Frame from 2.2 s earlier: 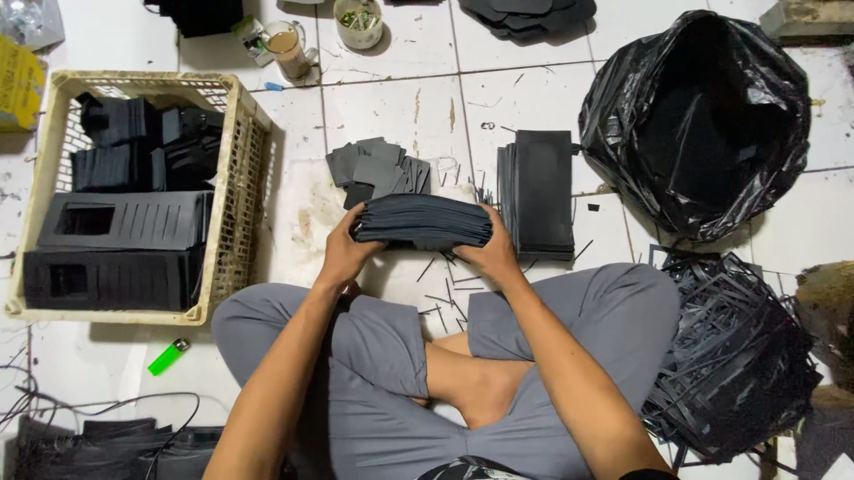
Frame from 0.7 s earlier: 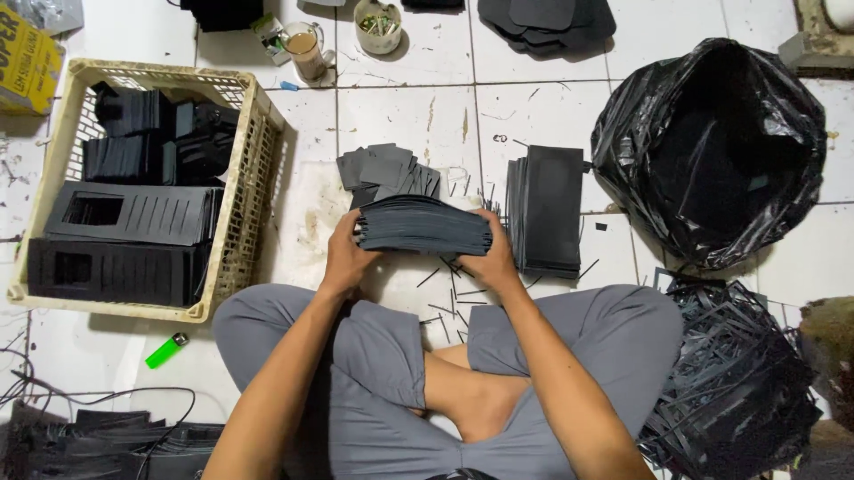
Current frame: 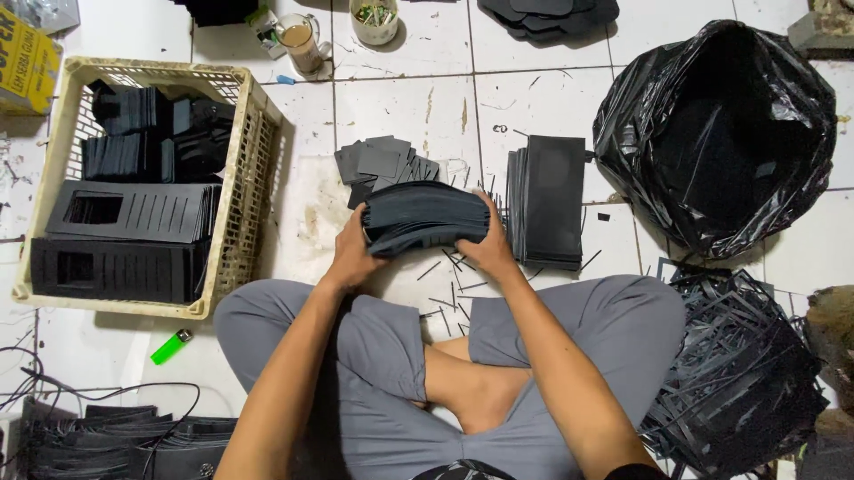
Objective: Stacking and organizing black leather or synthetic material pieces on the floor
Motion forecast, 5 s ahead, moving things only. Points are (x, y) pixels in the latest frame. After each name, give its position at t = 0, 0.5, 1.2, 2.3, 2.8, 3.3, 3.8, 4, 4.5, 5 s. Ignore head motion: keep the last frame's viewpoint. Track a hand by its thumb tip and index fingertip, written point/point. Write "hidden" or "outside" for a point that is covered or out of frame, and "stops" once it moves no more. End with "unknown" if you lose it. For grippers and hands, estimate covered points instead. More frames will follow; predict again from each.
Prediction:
stack of black slotted leather panels: (426, 219) (425, 219) (418, 219) (454, 212) (433, 210) (438, 212) (436, 216) (438, 218) (437, 222) (432, 214)
left hand: (391, 261)/(365, 202) (391, 262)/(366, 198) (394, 240)/(381, 184) (442, 245)/(463, 173) (450, 251)/(396, 175) (446, 235)/(405, 185) (429, 222)/(411, 191) (431, 223)/(408, 193) stops
right hand: (457, 243)/(474, 190) (449, 250)/(476, 199) (446, 266)/(462, 196) (432, 240)/(452, 203) (424, 248)/(454, 195) (424, 236)/(449, 195) (433, 229)/(459, 197) (435, 231)/(465, 203) (441, 231)/(457, 213) (434, 229)/(462, 197)

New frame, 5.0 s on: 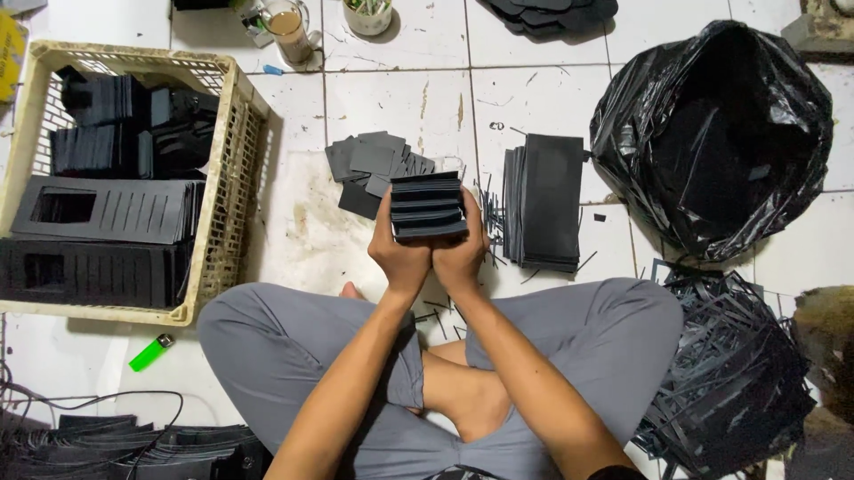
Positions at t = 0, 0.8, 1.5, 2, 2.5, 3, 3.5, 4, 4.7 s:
stack of black slotted leather panels: (427, 207) (417, 215) (415, 229) (402, 217) (411, 224) (426, 217) (421, 213) (422, 217) (418, 208)
left hand: (423, 210)/(395, 186) (436, 214)/(401, 184) (401, 213)/(377, 190) (435, 224)/(378, 176) (378, 278)/(330, 201) (385, 241)/(389, 195) (380, 244)/(372, 189) (373, 249)/(381, 196) (390, 242)/(350, 173)
right hand: (429, 222)/(459, 189) (402, 258)/(407, 185) (422, 298)/(473, 186) (439, 272)/(447, 211) (456, 253)/(431, 201) (465, 242)/(457, 193) (446, 244)/(473, 189) (443, 240)/(459, 193) (444, 237)/(466, 182)

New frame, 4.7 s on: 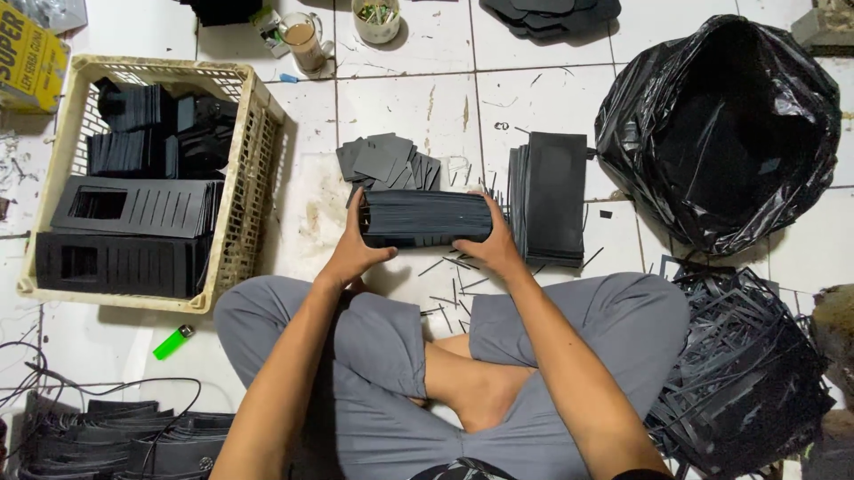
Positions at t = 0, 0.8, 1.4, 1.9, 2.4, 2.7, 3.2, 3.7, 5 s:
left hand: (398, 251)/(361, 186) (397, 247)/(366, 179) (393, 242)/(367, 178) (407, 243)/(375, 179) (392, 235)/(375, 192) (413, 248)/(376, 188) (414, 242)/(372, 175) (403, 239)/(363, 176) (406, 253)/(376, 197)

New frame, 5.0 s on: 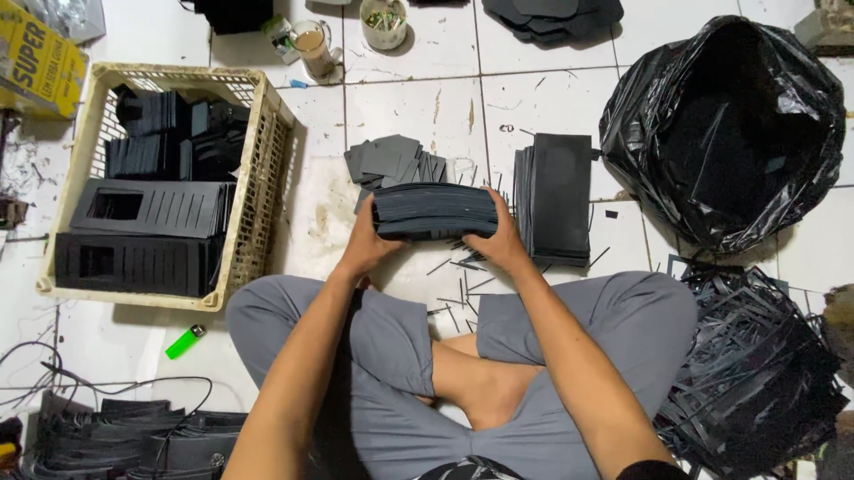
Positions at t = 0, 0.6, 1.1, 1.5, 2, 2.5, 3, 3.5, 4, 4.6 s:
single black slotted leather panel: hidden hidden hidden hidden hidden hidden hidden (362, 215) (370, 131) (447, 177)
left hand: (412, 245)/(382, 190) (396, 243)/(378, 176) (420, 235)/(428, 185) (426, 231)/(431, 194) (423, 239)/(430, 193) (359, 215)/(361, 204) (368, 232)/(371, 228) (333, 209)/(336, 198) (329, 97)/(331, 89) (382, 191)/(396, 187)
right hand: (463, 240)/(482, 189) (465, 238)/(476, 185) (466, 234)/(482, 182) (463, 242)/(448, 214) (456, 247)/(450, 209) (455, 234)/(445, 182) (455, 234)/(444, 180) (456, 236)/(447, 183) stops

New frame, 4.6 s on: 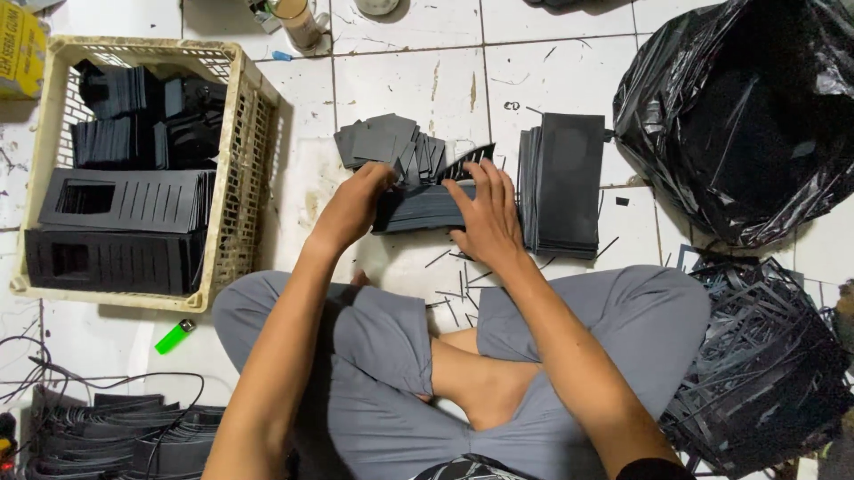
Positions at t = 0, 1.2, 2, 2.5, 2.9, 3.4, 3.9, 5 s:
left hand: (375, 188)/(391, 184) (372, 255)/(374, 185) (393, 240)/(373, 191) (396, 250)/(370, 191) (398, 235)/(367, 186) (394, 249)/(373, 180) (398, 248)/(367, 180) (396, 227)/(368, 177)
right hand: (456, 229)/(449, 181) (468, 231)/(476, 171) (462, 235)/(478, 182) (456, 235)/(484, 178) (454, 233)/(479, 180) (450, 234)/(472, 179) (466, 238)/(480, 182) (457, 230)/(475, 185)

